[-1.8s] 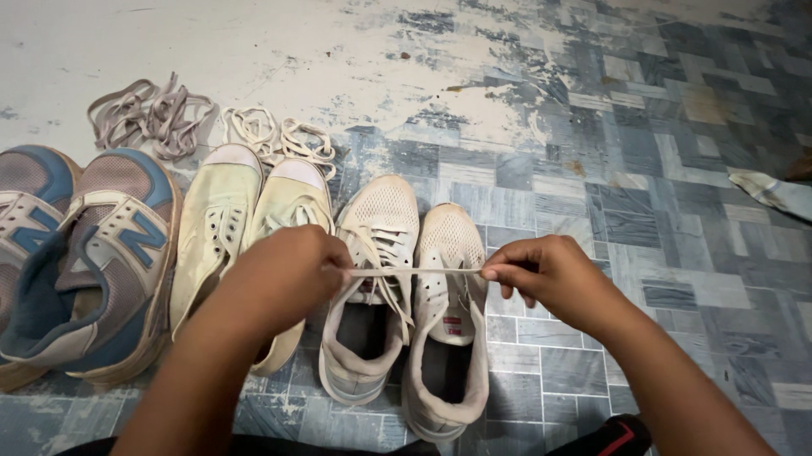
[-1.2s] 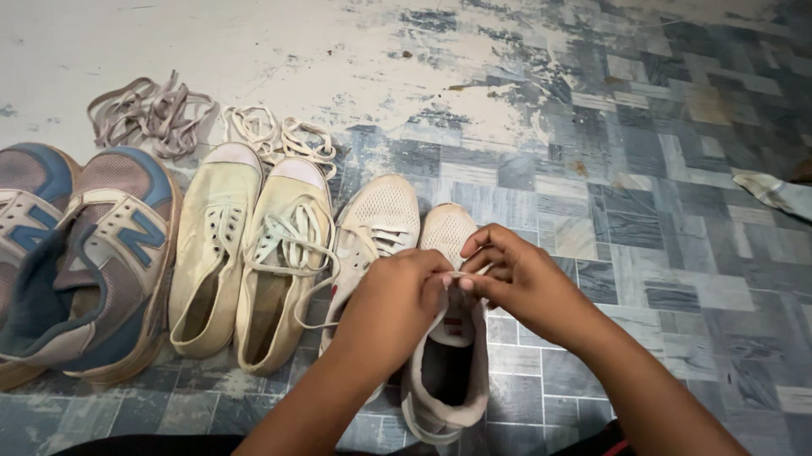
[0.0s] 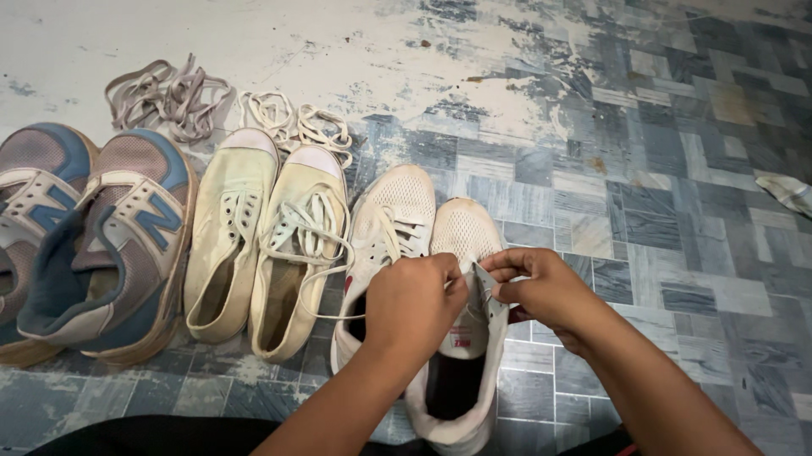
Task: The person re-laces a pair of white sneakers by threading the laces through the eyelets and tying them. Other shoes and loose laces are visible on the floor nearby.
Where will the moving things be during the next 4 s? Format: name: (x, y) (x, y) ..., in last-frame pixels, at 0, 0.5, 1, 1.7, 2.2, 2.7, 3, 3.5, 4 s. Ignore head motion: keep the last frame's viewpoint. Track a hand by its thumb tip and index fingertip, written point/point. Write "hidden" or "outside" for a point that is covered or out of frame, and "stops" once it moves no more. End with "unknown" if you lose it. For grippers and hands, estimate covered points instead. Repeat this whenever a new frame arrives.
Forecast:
white shoelace: (345, 260) (344, 260) (345, 262) (345, 259) (347, 257) (349, 257) (349, 260) (448, 279) (451, 280)
right hand: (495, 292)/(481, 272) (494, 293)/(479, 273) (489, 299)/(476, 276) (487, 297)/(474, 274) (481, 299)/(469, 269) (475, 301)/(466, 268) (476, 275)/(469, 271) (484, 285)/(476, 275) (480, 278)/(478, 277)

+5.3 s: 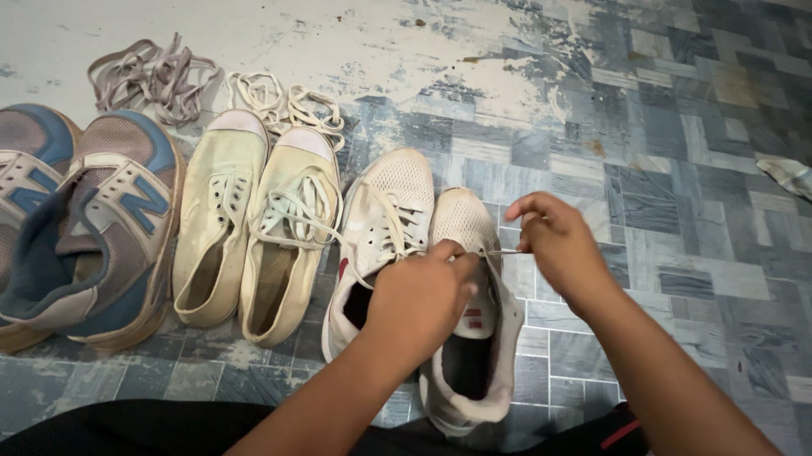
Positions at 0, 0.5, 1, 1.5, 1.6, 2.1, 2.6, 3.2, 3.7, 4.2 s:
white shoelace: (492, 252) (481, 258) (496, 248) (483, 263) (484, 253) (475, 263) (492, 244) (490, 265) (506, 229) (492, 266)
left hand: (471, 295)/(472, 266) (471, 313)/(461, 284) (454, 314)/(448, 296) (447, 307)/(446, 304) (445, 305)/(444, 304) (451, 304)/(448, 304) (446, 300)/(445, 298) (444, 309)/(442, 303) stops
right hand: (527, 226)/(510, 220) (491, 259)/(495, 255) (574, 182)/(569, 198) (501, 260)/(505, 261) (511, 230)/(508, 248) (491, 267)/(502, 226) (543, 207)/(537, 226) (489, 290)/(508, 252) (582, 176)/(577, 198) (487, 284)/(492, 246)

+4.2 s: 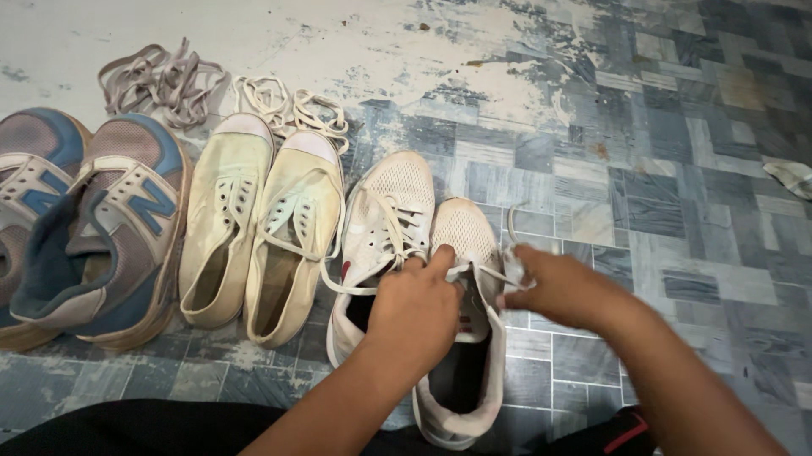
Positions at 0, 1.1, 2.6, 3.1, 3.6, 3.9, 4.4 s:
white shoelace: (496, 274) (501, 245) (498, 259) (500, 259) (499, 264) (499, 260) (506, 247)
left hand: (448, 315)/(445, 307) (442, 307)/(448, 298) (450, 319)/(485, 273) (446, 314)/(460, 292) (444, 316)/(456, 294) (446, 313)/(457, 295) (443, 311)/(465, 280)
right hand: (491, 292)/(496, 254) (528, 219)/(521, 218) (488, 266)/(489, 265) (493, 266)/(498, 278) (495, 274)/(491, 275) (501, 253)/(501, 271) (537, 218)/(536, 237)

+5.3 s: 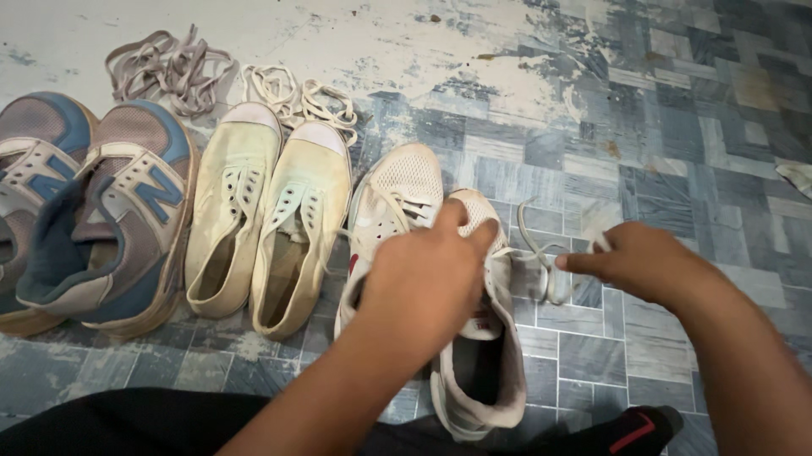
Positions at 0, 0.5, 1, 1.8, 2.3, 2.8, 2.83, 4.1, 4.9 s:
white mesh sneaker: (480, 313) (480, 313) (480, 313) (480, 313) (491, 304) (494, 303) (495, 305) (478, 300) (475, 296)
white shoelace: (535, 256) (560, 254) (528, 251) (561, 278) (544, 266) (576, 255) (579, 263) (574, 263) (474, 261)
left hand: (469, 275)/(478, 237) (462, 204)/(449, 244) (509, 252)/(521, 275) (483, 278)/(473, 296) (506, 286)/(496, 270) (472, 281)/(466, 280) (470, 280)/(464, 278) (447, 264)/(454, 264) (459, 261)/(445, 260)
right hand: (560, 261)/(609, 276) (595, 224)/(656, 258) (524, 209)/(493, 232) (529, 219)/(507, 189) (540, 231)/(529, 249) outside/(798, 147) (774, 158)/(755, 156) (475, 278)/(474, 281) (476, 272)/(468, 266)

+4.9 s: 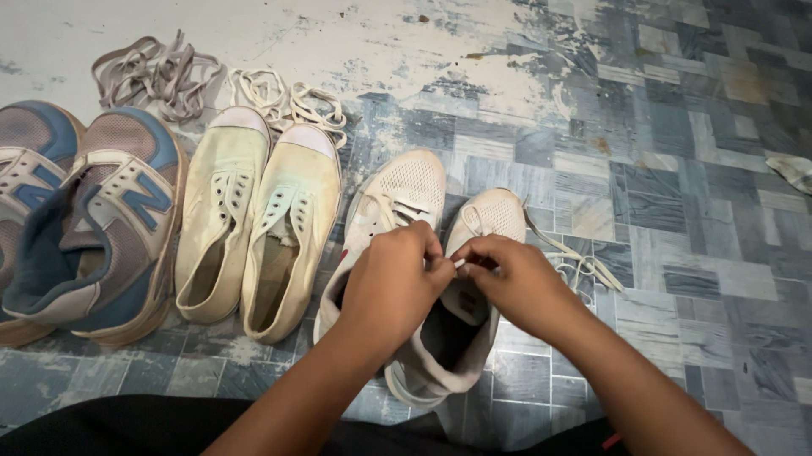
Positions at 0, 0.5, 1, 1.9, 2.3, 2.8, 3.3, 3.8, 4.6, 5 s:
white shoelace: (463, 262) (421, 235) (415, 242) (470, 263) (473, 264) (485, 259) (475, 264) (465, 265) (475, 229) (561, 249)
left hand: (447, 263)/(433, 262) (335, 156)/(344, 164) (360, 178)/(362, 177) (447, 269)/(437, 260) (449, 270)/(436, 266) (446, 271)/(433, 273) (444, 271)/(431, 274) (445, 265)/(432, 269) (441, 284)/(458, 266) (453, 291)/(461, 280)
right hand: (465, 273)/(458, 267) (474, 270)/(459, 266) (461, 281)/(456, 261) (493, 266)/(475, 253) (464, 273)/(466, 281) (515, 260)/(523, 256) (479, 257)/(493, 263) (457, 274)/(462, 265) (484, 285)/(484, 256) (493, 278)/(478, 247)

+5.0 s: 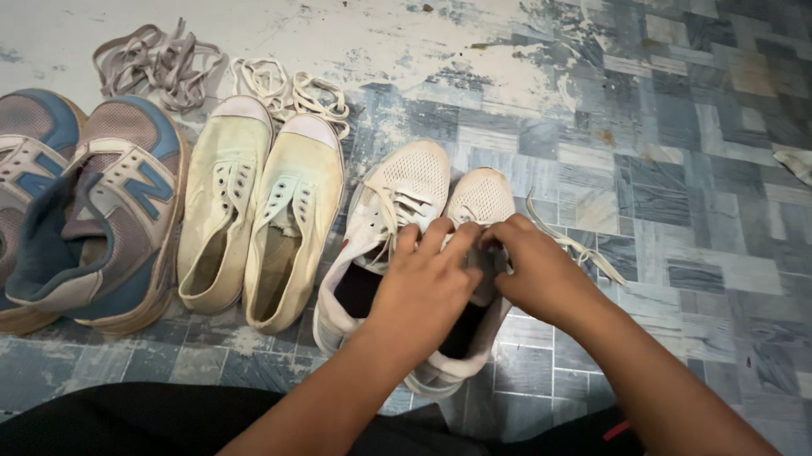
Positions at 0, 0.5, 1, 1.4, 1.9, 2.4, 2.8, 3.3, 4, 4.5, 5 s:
white shoelace: (565, 244) (565, 244) (510, 247) (488, 240) (486, 238) (486, 240) (484, 238) (482, 237) stops
left hand: (459, 288)/(466, 277) (455, 283)/(468, 267) (457, 284)/(463, 269) (457, 280)/(463, 263) (458, 281)/(465, 262) (458, 280)/(466, 268) (460, 278)/(464, 270) (459, 276)/(462, 269) (459, 255)/(467, 240) (449, 266)/(460, 256) (460, 270)/(456, 258)
right hand: (498, 275)/(484, 244) (494, 260)/(487, 256) (529, 246)/(498, 239) (500, 256)/(503, 257) (497, 254)/(494, 250) (498, 264)/(494, 260) (498, 269)/(495, 262) (488, 268)/(492, 264) (491, 267)/(511, 252) (488, 267)/(515, 257) (482, 271)/(486, 259)

